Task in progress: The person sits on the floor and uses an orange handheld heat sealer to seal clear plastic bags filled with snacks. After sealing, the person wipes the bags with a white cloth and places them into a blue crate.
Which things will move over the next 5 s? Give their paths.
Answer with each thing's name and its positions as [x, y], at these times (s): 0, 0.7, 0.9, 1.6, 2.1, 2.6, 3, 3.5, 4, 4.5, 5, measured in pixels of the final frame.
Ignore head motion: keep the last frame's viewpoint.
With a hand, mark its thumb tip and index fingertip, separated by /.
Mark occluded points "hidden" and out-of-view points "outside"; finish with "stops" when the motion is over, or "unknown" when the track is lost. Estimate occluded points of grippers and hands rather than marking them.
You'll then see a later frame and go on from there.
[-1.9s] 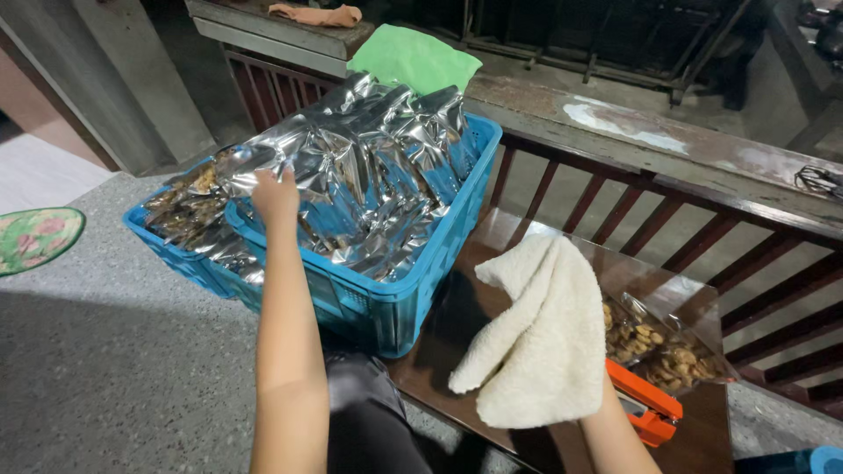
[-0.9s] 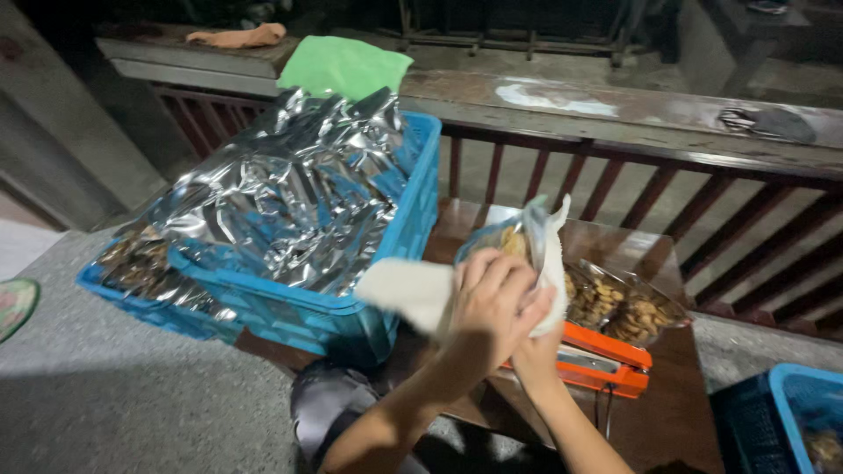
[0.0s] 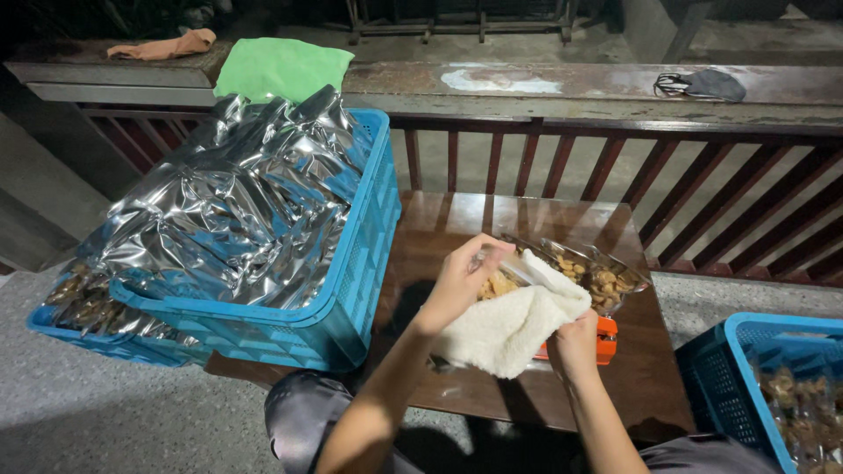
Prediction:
white cloth: [514, 323] [524, 329] [527, 276] [484, 330] [494, 343] [486, 326] [483, 308] [485, 310] [486, 319] [497, 335] [521, 326]
foil-backed snack bag: [495, 290] [473, 312] [457, 338] [461, 338] [453, 371] [452, 354] [435, 343] [444, 320] [441, 351] [444, 342] [482, 320]
left hand: [503, 251]/[509, 249] [477, 254]/[478, 253] [482, 255]/[481, 253] [496, 266]/[490, 263] [484, 282]/[490, 273] [484, 288]/[490, 278] [478, 277]/[481, 271] [445, 281]/[466, 266] [465, 284]/[471, 279] [439, 277]/[448, 268] [451, 241]/[443, 241]
right hand: [541, 305]/[541, 287] [557, 308]/[554, 290] [512, 337]/[514, 300] [507, 310]/[518, 277] [509, 304]/[496, 290] [511, 310]/[493, 288] [498, 316]/[483, 284] [512, 311]/[503, 283] [489, 304]/[477, 288] [516, 314]/[501, 293] [510, 316]/[510, 301]

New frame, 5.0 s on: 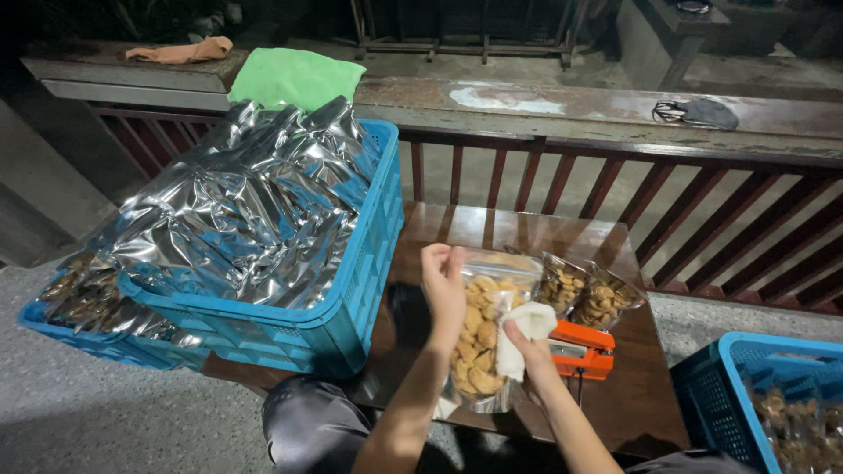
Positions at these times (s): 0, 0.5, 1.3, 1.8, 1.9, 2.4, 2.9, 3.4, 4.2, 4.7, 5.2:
white cloth: [522, 337] [493, 328] [499, 340] [513, 367] [530, 396] [512, 419] [524, 389] [497, 377] [493, 386] [559, 370] [565, 395]
foil-backed snack bag: [485, 329] [477, 338] [492, 319] [466, 292] [480, 296] [481, 318] [514, 316] [505, 284] [485, 283] [466, 244] [487, 272]
left hand: [458, 249]/[450, 249] [468, 305]/[460, 281] [483, 312]/[488, 293] [428, 278]/[449, 271] [429, 280]/[450, 273] [426, 280]/[471, 276] [503, 329]/[511, 299] [472, 294]/[504, 280] [464, 268]/[460, 247] [470, 221]/[462, 206] [472, 262]/[478, 251]
right hand: [511, 326]/[511, 311] [527, 348]/[483, 326] [504, 310]/[503, 287] [527, 350]/[518, 322] [536, 351]/[531, 334] [518, 412]/[512, 354] [531, 271]/[560, 249] [492, 364]/[494, 315] [471, 343]/[503, 305] [565, 369]/[580, 346] [573, 395]/[586, 373]

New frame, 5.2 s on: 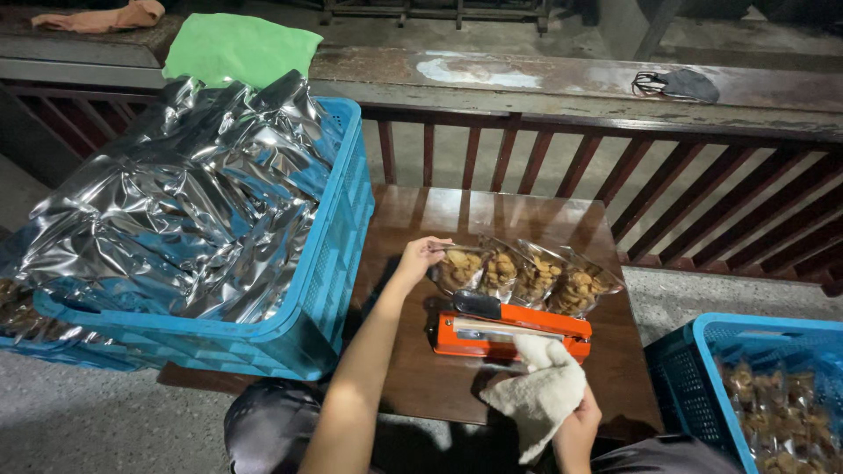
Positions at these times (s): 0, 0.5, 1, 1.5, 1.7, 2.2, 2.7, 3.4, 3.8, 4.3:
white cloth: [543, 391] [486, 362] [449, 327] [394, 324] [352, 317] [332, 338] [352, 348] [361, 333] [339, 309] [353, 364]
foil-backed snack bag: [458, 267] [440, 269] stops
foil-backed snack bag: hidden hidden [232, 189] [203, 165] [165, 204] [239, 329] [285, 368] [307, 362] [296, 386] [326, 408]
left hand: [445, 255]/[451, 242] [358, 185]/[350, 165] [247, 157]/[242, 167] [192, 122]/[182, 119] [123, 188]/[107, 173] [313, 342]/[296, 326] [228, 303]/[256, 283] [275, 315]/[269, 309] [275, 300]/[274, 301] [277, 329]/[287, 319]
right hand: [550, 391]/[563, 367] [495, 361]/[500, 333] [481, 302]/[457, 295] [409, 285]/[381, 291] [365, 275]/[327, 279] [320, 311]/[310, 280] [339, 308]/[329, 293] [363, 301]/[354, 297] [329, 345]/[309, 306] [330, 331]/[309, 313]

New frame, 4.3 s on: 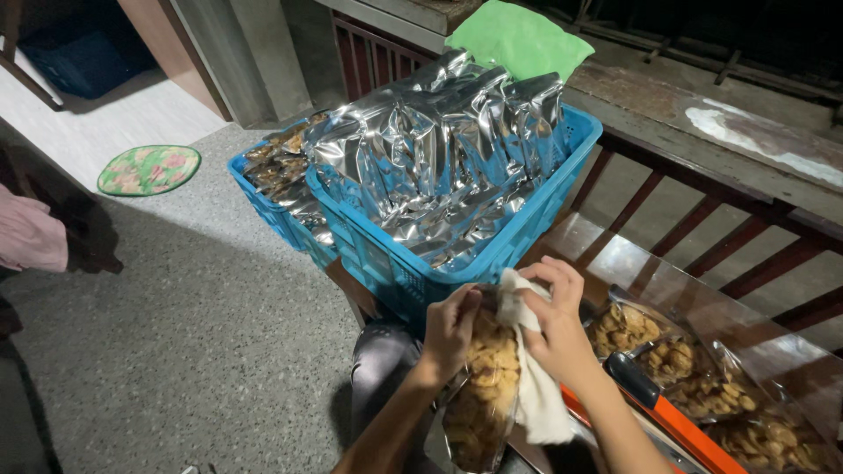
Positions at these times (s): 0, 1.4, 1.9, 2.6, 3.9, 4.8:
white cloth: [532, 362] [529, 351] [558, 328] [513, 380] [612, 371] [557, 373]
foil-backed snack bag: [483, 382] [474, 371] [476, 348] [470, 377] [529, 387] [556, 334]
left hand: [479, 292]/[488, 288] [483, 291]/[490, 290] [480, 295]/[477, 297] [494, 303]/[495, 301] [515, 278]/[522, 293] [565, 318]/[563, 284]
right hand: [523, 320]/[516, 295] [538, 330]/[531, 308] [581, 305]/[558, 286] [518, 327]/[515, 304] [598, 351]/[641, 330] [538, 411]/[564, 356]

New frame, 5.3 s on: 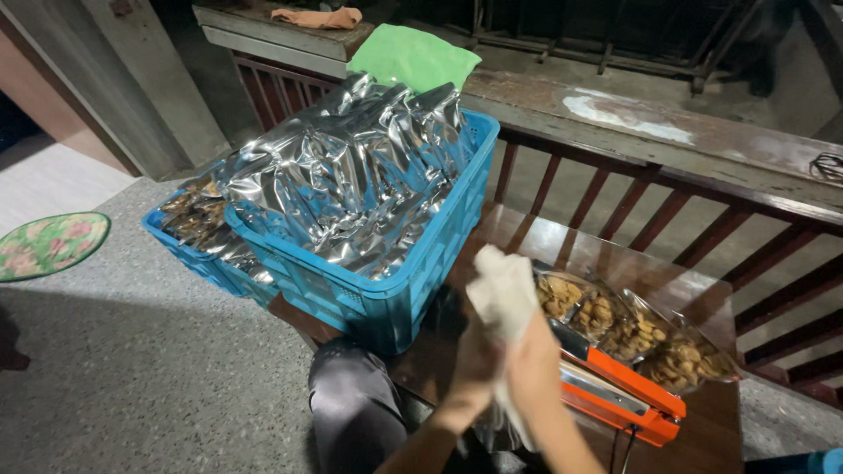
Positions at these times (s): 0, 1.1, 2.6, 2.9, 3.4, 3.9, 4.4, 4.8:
white cloth: [504, 305] [500, 329] [499, 375] [502, 349] [530, 371] [516, 325] [498, 333] [499, 297]
foil-backed snack bag: [494, 362] [466, 288] [494, 283] [499, 265] [516, 289] [534, 286] stops
left hand: [505, 339]/[499, 294] [460, 303]/[477, 288] [485, 321]/[498, 289] [486, 246]/[490, 232] [508, 248]/[517, 241] [522, 271]/[532, 263] [509, 265]/[514, 253] [501, 308]/[493, 288]
right hand: [509, 325]/[509, 291] [504, 359]/[519, 291] [499, 329]/[523, 295] [518, 367]/[529, 350] [559, 351]/[551, 340] [491, 325]/[493, 317] [498, 328]/[498, 316] [535, 307]/[512, 288]

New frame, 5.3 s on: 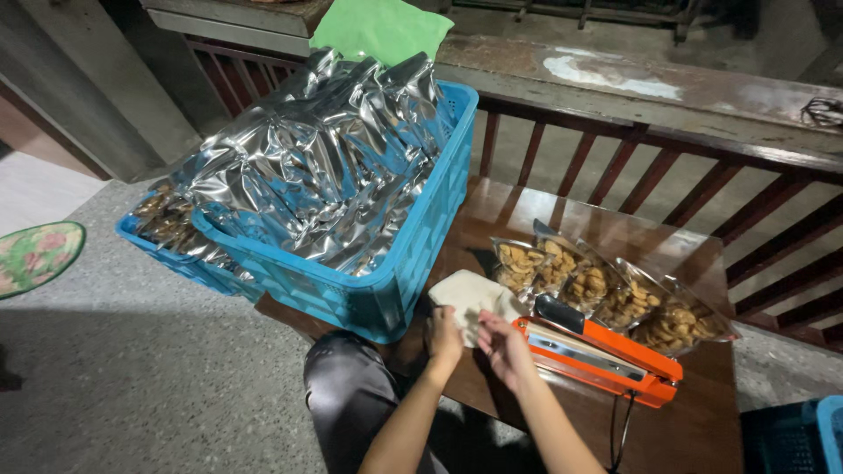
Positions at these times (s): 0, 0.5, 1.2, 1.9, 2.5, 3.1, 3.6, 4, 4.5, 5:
white cloth: [470, 300] [443, 296] [456, 310] [475, 313] [498, 316] [565, 337] [599, 437] [635, 423] [576, 411] [579, 402]
foil-backed snack bag: [237, 184] [237, 184] [237, 184] [252, 173] [419, 244] [485, 347] [522, 430] [532, 450] [535, 468] [543, 466]
left hand: [465, 323]/[452, 305] [480, 290]/[487, 282] [472, 235]/[473, 223] [242, 172]/[240, 172] [473, 291]/[476, 278] [503, 259]/[501, 225] [524, 336]/[522, 351] [543, 367]/[545, 368] [549, 372]/[572, 380] [552, 367]/[562, 379]
right hand: [491, 323]/[484, 312] [467, 294]/[462, 286] [470, 307]/[467, 298] [487, 283]/[468, 269] [499, 288]/[485, 280] [562, 305]/[558, 289] [589, 387]/[580, 372] [635, 413]/[630, 389] [584, 409]/[570, 378] [580, 420]/[570, 391]

